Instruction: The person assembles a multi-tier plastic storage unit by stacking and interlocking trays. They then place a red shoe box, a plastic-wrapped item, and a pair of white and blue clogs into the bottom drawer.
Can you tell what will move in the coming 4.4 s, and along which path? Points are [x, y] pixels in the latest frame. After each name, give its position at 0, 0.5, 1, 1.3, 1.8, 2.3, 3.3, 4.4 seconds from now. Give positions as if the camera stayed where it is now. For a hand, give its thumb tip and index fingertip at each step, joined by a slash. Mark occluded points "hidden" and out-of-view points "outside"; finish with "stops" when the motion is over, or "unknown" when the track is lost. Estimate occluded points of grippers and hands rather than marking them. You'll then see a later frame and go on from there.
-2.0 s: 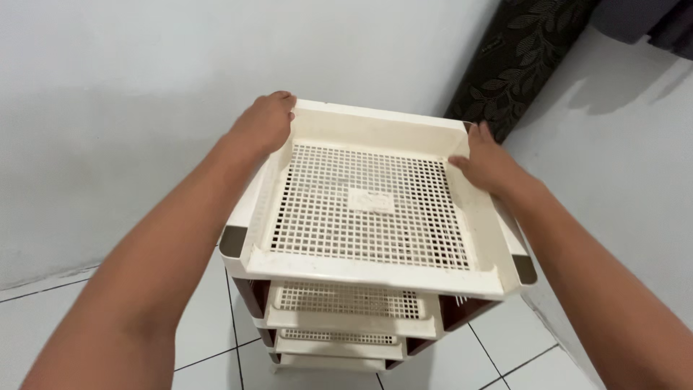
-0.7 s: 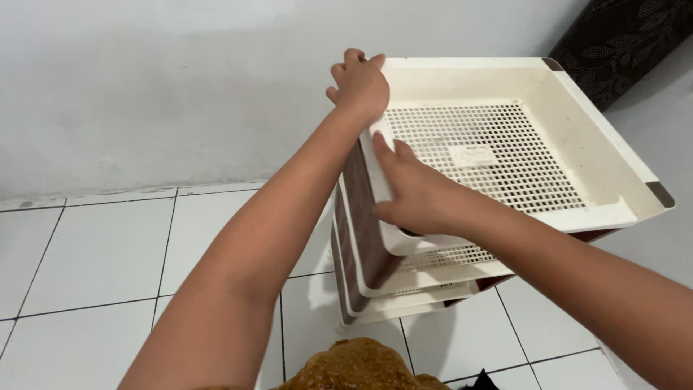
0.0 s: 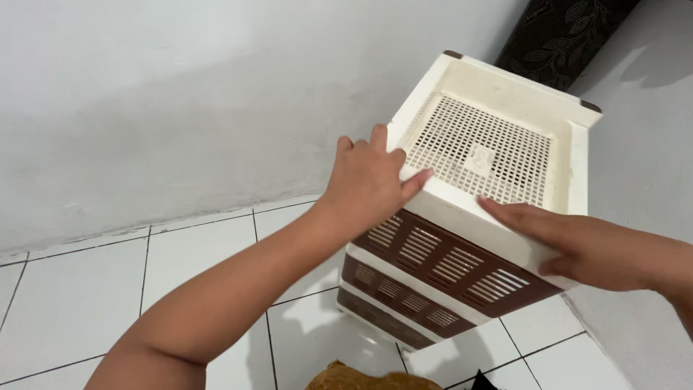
cream and brown plastic tiered rack: [460, 206] [458, 208] [469, 200] [466, 182] [467, 184] [475, 218] [472, 196] [480, 223]
left hand: [427, 175]/[391, 169] [454, 239]/[422, 214] [463, 197]/[444, 205] [459, 198]/[429, 210] [470, 203]/[441, 219] [420, 124]/[417, 123] [436, 159]/[415, 176] [456, 124]/[441, 136]
right hand: [533, 276]/[475, 201] [581, 258]/[520, 209] [439, 240]/[468, 219] [436, 242]/[470, 221] [465, 235]/[484, 222] [606, 225]/[604, 222] [411, 213]/[452, 197] [551, 300]/[547, 254]

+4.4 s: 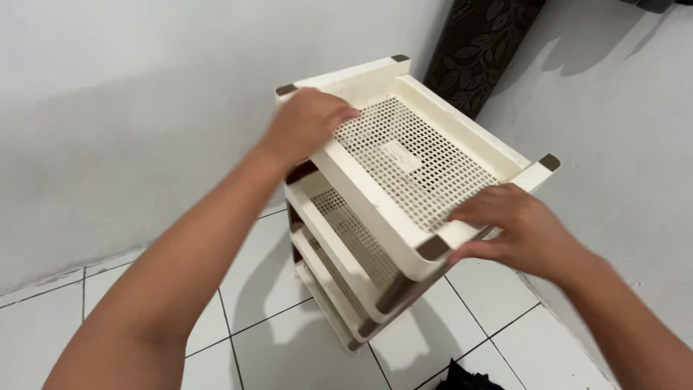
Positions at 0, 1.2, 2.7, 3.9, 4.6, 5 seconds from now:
cream and brown plastic tiered rack: [390, 200] [362, 185] [386, 184] [391, 226] [389, 243] [389, 243]
left hand: [358, 111]/[349, 124] [278, 149]/[288, 143] [359, 209]/[371, 195] [391, 181]/[407, 151] outside/[577, 374] [446, 340]/[467, 313]
right hand: [453, 261]/[449, 221] [394, 251]/[375, 199] [402, 217]/[419, 188] [416, 178]/[433, 156] outside/[557, 379] outside/[521, 365]

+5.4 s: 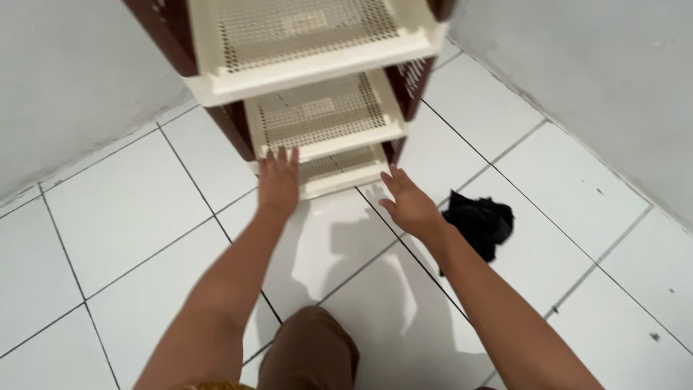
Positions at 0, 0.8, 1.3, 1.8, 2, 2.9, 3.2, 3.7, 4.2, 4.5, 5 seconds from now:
cream and brown plastic tiered rack: [314, 76] [303, 70] [243, 115] [279, 98] [290, 88] [290, 22] [296, 20] [301, 40] [280, 39] [276, 28] [270, 35]
left hand: [287, 174]/[292, 143] [255, 213]/[251, 190] [289, 212]/[276, 189] [329, 245]/[330, 213] [353, 250]/[353, 207] [331, 168]/[326, 148] [334, 168]/[325, 147] [330, 169]/[323, 148] [290, 174]/[287, 145] [310, 170]/[289, 163] [274, 176]/[268, 160]
right hand: [383, 201]/[385, 173] [381, 129]/[391, 125] [395, 153]/[407, 148] [447, 146]/[435, 140] [426, 122]/[415, 119] [481, 7]/outside outside outside outside [476, 8]/[464, 10] [461, 59]/[464, 53]

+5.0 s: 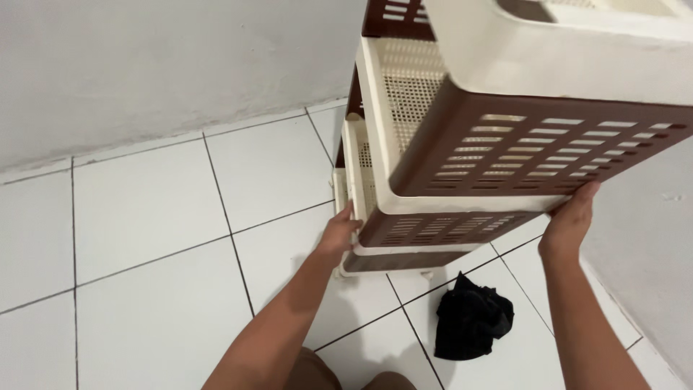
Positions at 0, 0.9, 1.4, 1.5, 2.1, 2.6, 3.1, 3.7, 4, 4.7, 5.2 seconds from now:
cream and brown plastic tiered rack: [476, 135] [442, 122] [413, 102] [404, 94] [386, 117] [389, 121] [394, 121] [408, 119] [412, 121] [407, 125] [403, 123]
left hand: [358, 223]/[348, 204] [325, 106]/[346, 116] [297, 79]/[289, 69] [295, 104]/[286, 93] [346, 221]/[321, 213] [338, 209]/[327, 201] [336, 209]/[325, 205] [348, 206]/[326, 180] [350, 204]/[326, 170] [347, 185]/[326, 151] [346, 180]/[327, 151]
right hand: [597, 186]/[579, 173] [499, 197]/[495, 199] [401, 214]/[438, 176] [378, 218]/[415, 172] [411, 226]/[418, 206] [433, 206]/[444, 201] [443, 187]/[451, 183] [455, 186]/[461, 185] [456, 178]/[463, 175] [455, 166]/[464, 165] [454, 168]/[461, 165]

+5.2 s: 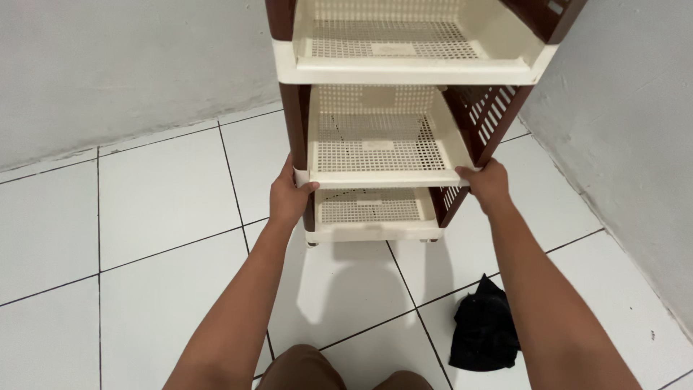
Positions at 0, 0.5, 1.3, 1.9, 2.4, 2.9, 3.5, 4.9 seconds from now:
cream and brown plastic tiered rack: [390, 114] [401, 107] [402, 109] [402, 105] [401, 106] [404, 110] [391, 119] [368, 159]
left hand: [317, 184]/[295, 149] [310, 202]/[293, 173] [306, 206]/[288, 190] [314, 228]/[293, 210] [325, 227]/[298, 202] [323, 207]/[297, 181] [319, 194]/[304, 181] [304, 168]/[287, 161]
right hand: [458, 168]/[470, 164] [451, 195]/[463, 191] [451, 200]/[463, 208] [418, 153]/[405, 144] [426, 132]/[405, 137] [446, 203]/[450, 199] [452, 192]/[456, 198] [425, 184]/[432, 173]

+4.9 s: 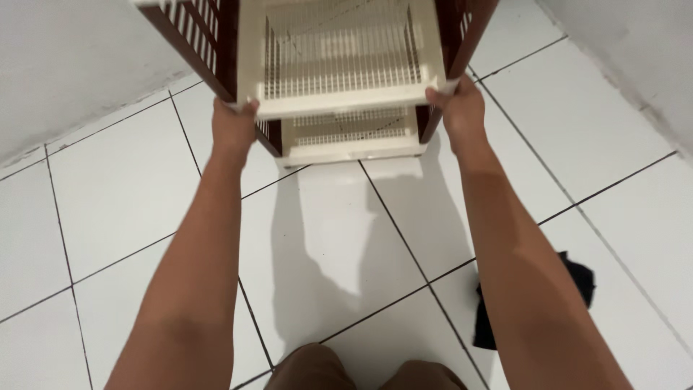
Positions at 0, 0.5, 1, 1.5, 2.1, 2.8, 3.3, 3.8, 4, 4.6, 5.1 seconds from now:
cream and brown plastic tiered rack: [341, 70] [356, 101] [342, 108] [344, 87] [359, 24] [370, 25] [373, 31] [375, 53] [362, 62] [258, 26] [228, 79]
left hand: [254, 101]/[232, 96] [272, 70]/[254, 63] [258, 62]/[257, 68] [261, 75]/[240, 70] [263, 139]/[244, 137] [295, 181]/[262, 168] [334, 158]/[352, 116] [353, 166]/[339, 148] [362, 152]/[341, 137] [349, 114]/[322, 118] [335, 152]/[320, 166]
right hand: [428, 92]/[439, 74] [446, 74]/[451, 82] [440, 83]/[448, 81] [434, 83]/[443, 77] [456, 110]/[461, 101] [386, 203]/[391, 208] [344, 183]/[343, 186] [372, 212]/[368, 208] [389, 204]/[405, 211] [451, 154]/[488, 154] [457, 159]/[499, 148]

